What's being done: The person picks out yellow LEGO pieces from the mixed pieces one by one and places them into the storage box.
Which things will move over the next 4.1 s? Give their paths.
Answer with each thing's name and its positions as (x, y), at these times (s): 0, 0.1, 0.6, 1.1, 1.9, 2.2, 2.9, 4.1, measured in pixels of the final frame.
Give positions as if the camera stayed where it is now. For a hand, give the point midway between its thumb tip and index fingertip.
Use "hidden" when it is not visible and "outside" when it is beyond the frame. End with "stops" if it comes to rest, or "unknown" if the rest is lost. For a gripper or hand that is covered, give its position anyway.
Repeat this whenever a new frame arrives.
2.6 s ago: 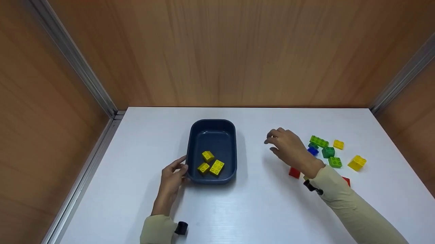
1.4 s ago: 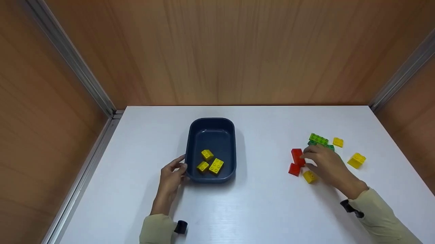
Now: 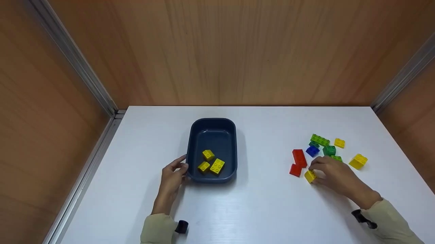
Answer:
small yellow LEGO brick: (310, 176) (310, 174) (302, 161) (283, 150) (254, 142) (245, 142) (229, 143) (213, 142)
right hand: (308, 178) (308, 176) (299, 163) (280, 151) (251, 144) (242, 143) (224, 143) (208, 141)

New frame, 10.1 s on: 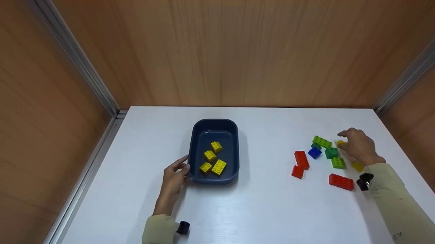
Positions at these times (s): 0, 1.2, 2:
small yellow square LEGO brick: (341, 144) (342, 145) (331, 134)

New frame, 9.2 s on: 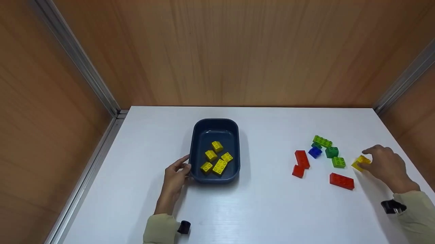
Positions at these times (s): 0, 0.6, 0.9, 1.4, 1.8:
tall yellow LEGO block: (360, 163) (361, 163) (357, 159) (329, 140) (304, 133)
right hand: (359, 161) (361, 163) (357, 159) (328, 140) (303, 133)

